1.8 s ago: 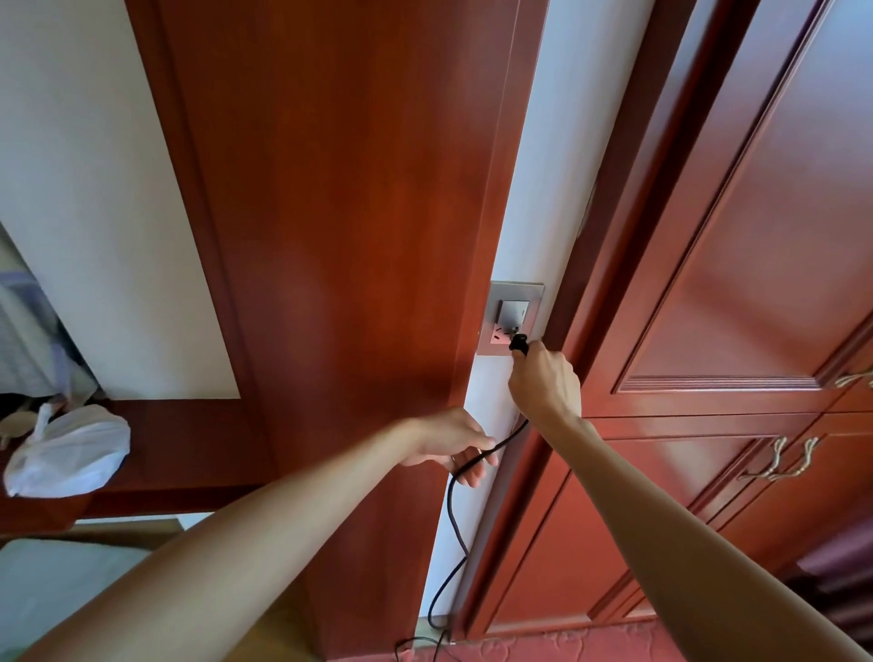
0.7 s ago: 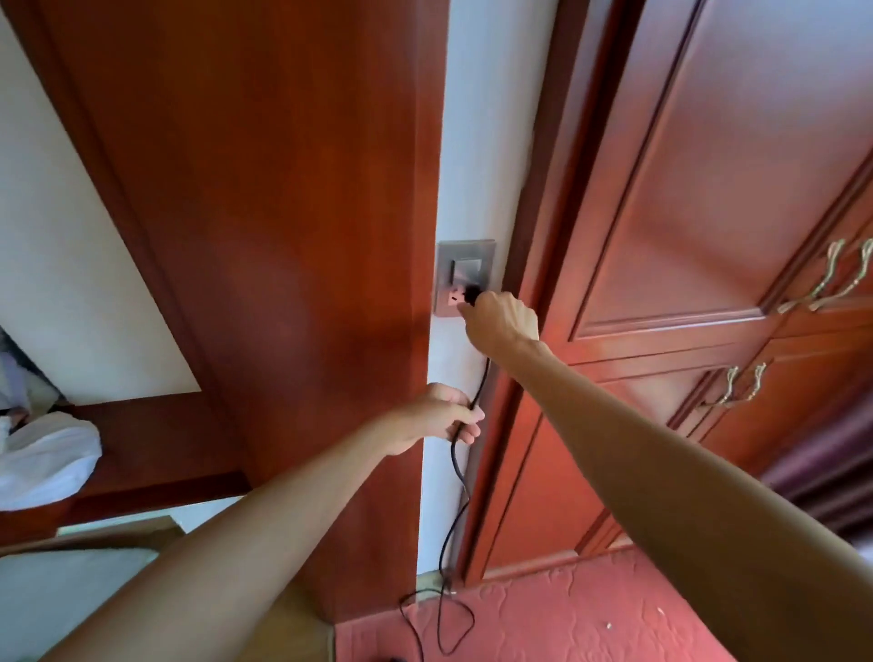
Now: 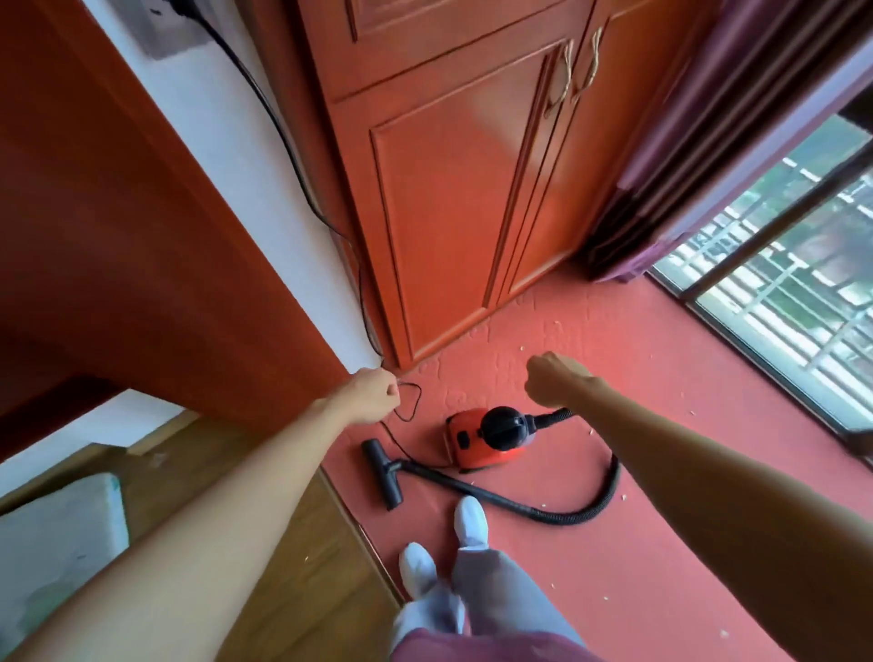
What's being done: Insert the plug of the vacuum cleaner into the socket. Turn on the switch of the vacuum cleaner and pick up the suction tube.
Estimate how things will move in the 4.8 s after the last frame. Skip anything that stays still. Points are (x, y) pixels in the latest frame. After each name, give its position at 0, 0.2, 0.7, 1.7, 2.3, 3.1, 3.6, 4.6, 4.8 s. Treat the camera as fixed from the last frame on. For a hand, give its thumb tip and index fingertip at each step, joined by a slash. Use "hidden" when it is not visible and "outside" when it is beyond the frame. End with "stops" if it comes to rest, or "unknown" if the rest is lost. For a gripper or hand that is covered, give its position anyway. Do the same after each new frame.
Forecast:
black suction tube with floor nozzle: (443, 479) (443, 479) (443, 479) (443, 479) (443, 479) (443, 479) (443, 479) (499, 477) (540, 503)
left hand: (390, 398)/(391, 409) (422, 445)/(420, 458) (496, 454)/(498, 465) (476, 461)/(470, 450) (477, 457)/(475, 458) (488, 504)/(491, 509) (484, 530)/(491, 529) (500, 523)/(509, 521) (521, 534)/(529, 531)
right hand: (536, 379)/(538, 380) (577, 441)/(579, 452) (625, 456)/(621, 460) (503, 441)/(495, 422) (503, 453)/(500, 434) (553, 519)/(546, 515) (531, 527)/(527, 503) (531, 516)/(544, 524) (565, 532)/(580, 539)

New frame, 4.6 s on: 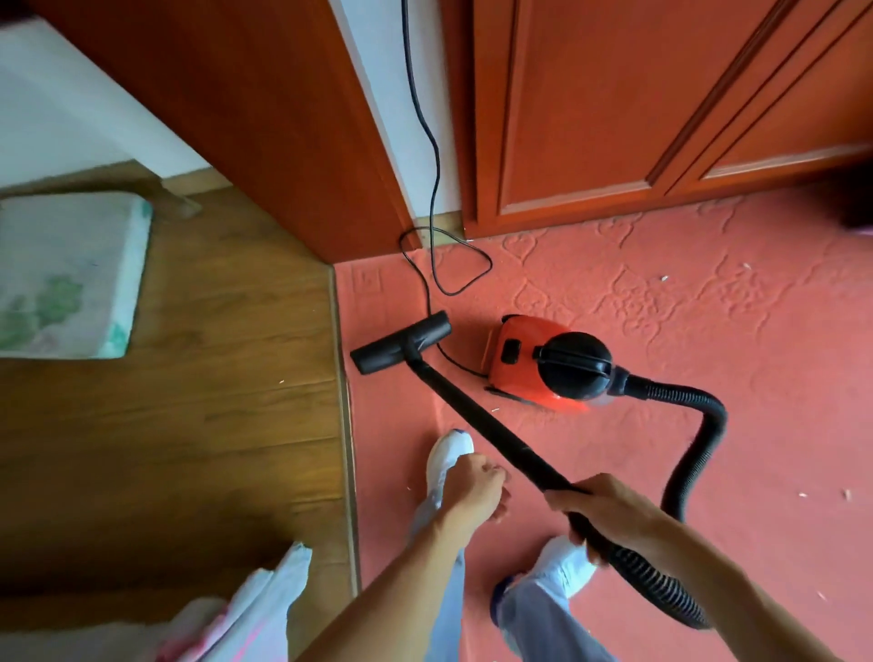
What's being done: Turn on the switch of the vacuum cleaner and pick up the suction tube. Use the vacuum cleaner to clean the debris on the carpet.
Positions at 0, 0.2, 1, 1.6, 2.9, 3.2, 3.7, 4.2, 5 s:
black suction tube with floor nozzle: (484, 423) (480, 454) outside outside outside (552, 642) (553, 642) (543, 567) (587, 645)
left hand: (492, 481)/(507, 486) (510, 529)/(528, 537) outside outside outside outside outside outside outside
right hand: (548, 504)/(564, 527) (601, 587)/(626, 618) outside unknown

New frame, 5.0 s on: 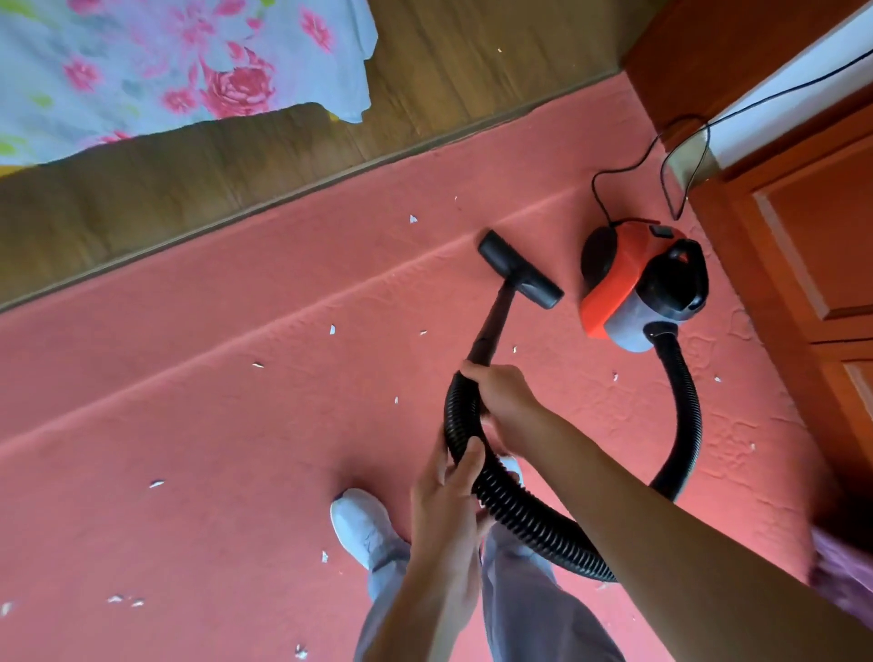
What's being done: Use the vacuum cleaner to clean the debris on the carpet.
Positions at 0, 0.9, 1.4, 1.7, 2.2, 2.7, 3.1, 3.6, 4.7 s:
black suction tube with floor nozzle: (490, 332) (510, 399) (559, 454) (603, 570) (578, 572) (556, 588) (531, 535) (497, 438) (523, 279)
left hand: (485, 447)/(487, 419) (542, 557)/(494, 521) (610, 639)/(583, 588) outside outside outside outside (596, 637)/(557, 552) (597, 396)/(562, 356)
right hand: (457, 366)/(459, 377) (470, 467)/(492, 440) (546, 526)/(553, 474) (591, 628)/(588, 572) (548, 616)/(557, 578) (554, 654)/(563, 615) (524, 574)/(534, 533) (510, 469)/(510, 417) (524, 323)/(522, 288)

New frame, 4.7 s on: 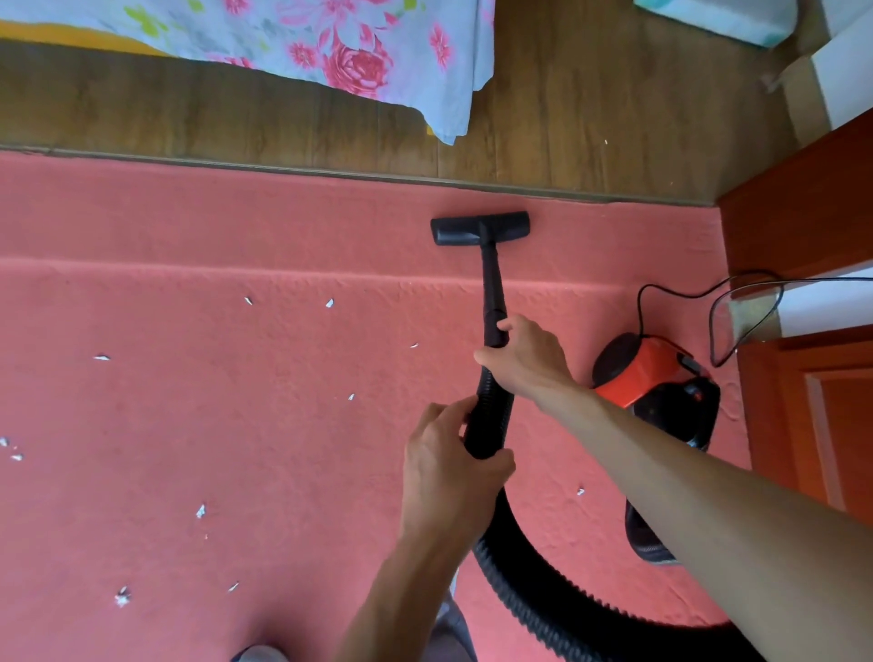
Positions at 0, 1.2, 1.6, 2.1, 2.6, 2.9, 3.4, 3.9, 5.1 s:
black suction tube with floor nozzle: (494, 300) (511, 338) (517, 318) (448, 475) (380, 655) (391, 603) (353, 639) (275, 536) outside
left hand: (504, 446)/(490, 389) (519, 502)/(517, 446) (504, 468)/(504, 436) (451, 653)/(455, 632) outside outside outside outside outside
right hand: (480, 350)/(500, 321) (494, 406)/(510, 381) (494, 369)/(512, 348) (428, 510)/(451, 492) outside/(394, 617) (383, 640)/(402, 606) outside/(381, 654) (265, 556)/(291, 539) outside/(156, 650)

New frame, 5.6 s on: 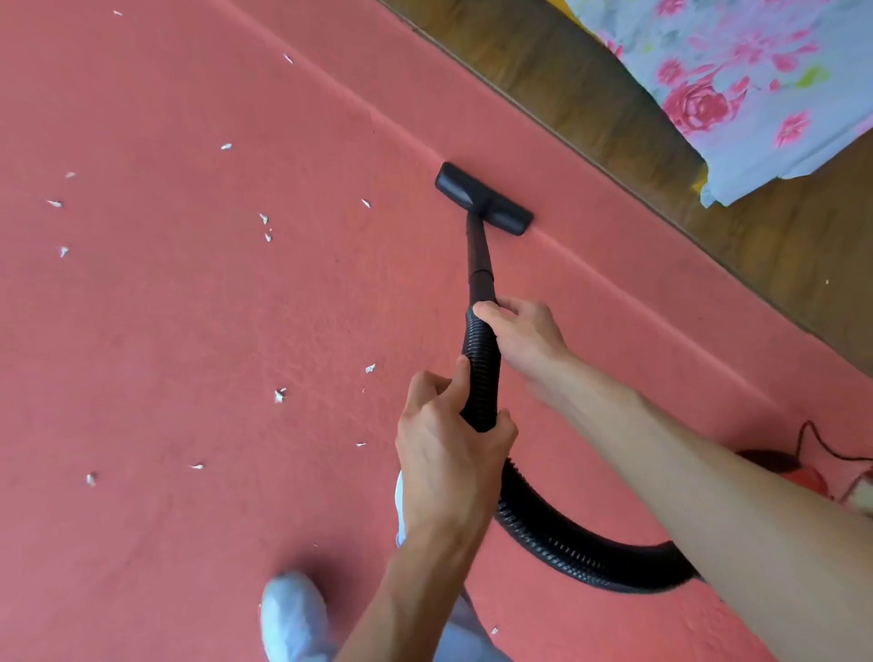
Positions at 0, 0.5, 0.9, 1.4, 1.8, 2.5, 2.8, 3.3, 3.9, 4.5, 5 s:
black suction tube with floor nozzle: (480, 270) (406, 332) (437, 385) (542, 480) (582, 505) (596, 518) (589, 438) (610, 496) (706, 356) (767, 380) (598, 341)
left hand: (497, 401)/(479, 347) (377, 485)/(372, 476) (416, 571)/(401, 572) (513, 651)/(515, 634) outside outside (573, 576)/(552, 577) outside (717, 491)/(683, 480) (781, 503)/(755, 491) (515, 412)/(479, 398)
right hand: (477, 305)/(470, 317) (388, 363)/(401, 371) (442, 436)/(444, 427) (517, 498)/(523, 497) (555, 511)/(561, 518) (578, 533)/(584, 529) (547, 466)/(557, 458) (603, 534)/(612, 546) (679, 420)/(674, 406) (728, 438)/(712, 431) (525, 372)/(532, 386)

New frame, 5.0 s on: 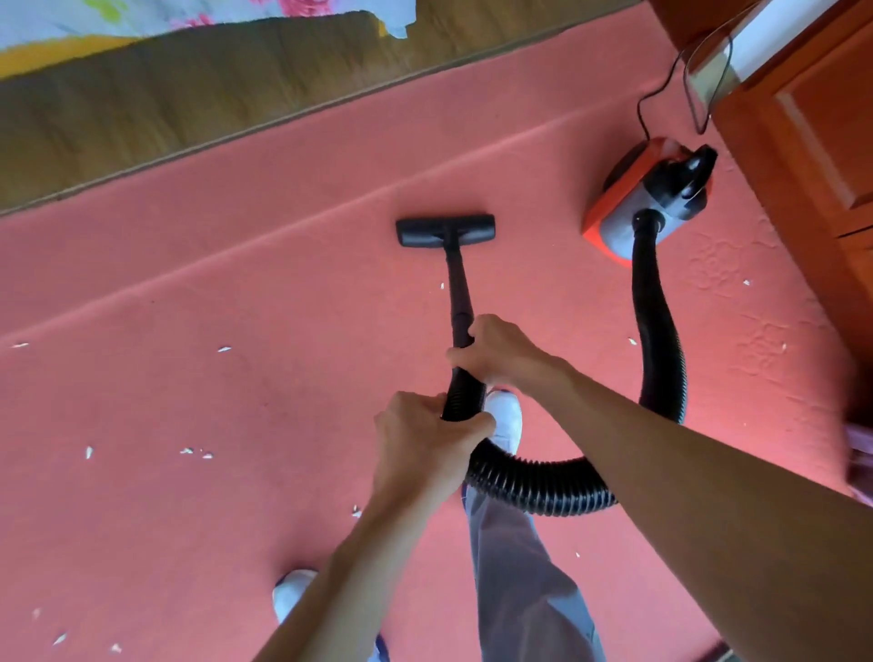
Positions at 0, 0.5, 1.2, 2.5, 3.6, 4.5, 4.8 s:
black suction tube with floor nozzle: (460, 298) (413, 351) (412, 320) (406, 362) (403, 364) (596, 223) (593, 191)
left hand: (476, 416)/(450, 439) (449, 465)/(414, 505) (453, 412)/(418, 436) (435, 484)/(402, 514) (436, 500)/(421, 516) (573, 270)/(566, 268) (568, 231)/(556, 231)
right hand: (451, 359)/(465, 356) (430, 388)/(439, 386) (440, 362)/(444, 367) (420, 393)/(425, 405) (413, 385)/(417, 401) (563, 251)/(556, 260) (568, 227)/(559, 237)

